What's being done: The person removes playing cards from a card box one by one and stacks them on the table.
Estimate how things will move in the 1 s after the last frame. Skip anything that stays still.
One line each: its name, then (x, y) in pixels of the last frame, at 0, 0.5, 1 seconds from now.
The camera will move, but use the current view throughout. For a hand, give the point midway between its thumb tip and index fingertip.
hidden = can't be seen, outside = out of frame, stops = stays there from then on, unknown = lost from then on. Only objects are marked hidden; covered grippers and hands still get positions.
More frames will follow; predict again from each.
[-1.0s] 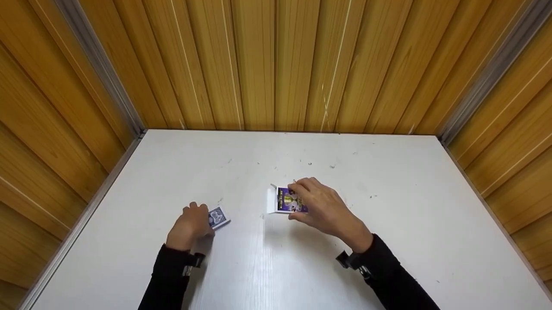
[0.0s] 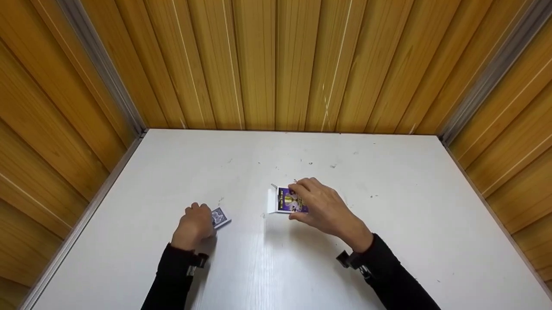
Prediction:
left hand: (209, 229) (215, 219) (253, 201)

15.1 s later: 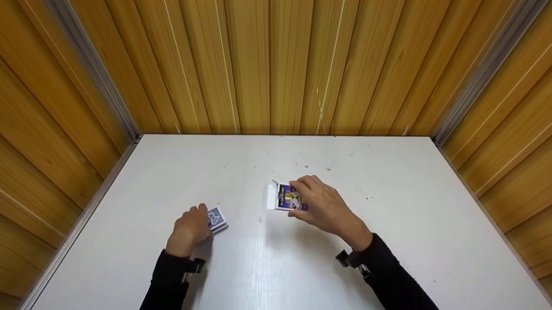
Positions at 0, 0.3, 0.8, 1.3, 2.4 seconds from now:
left hand: (209, 227) (211, 229) (211, 232) (210, 232) (228, 207)

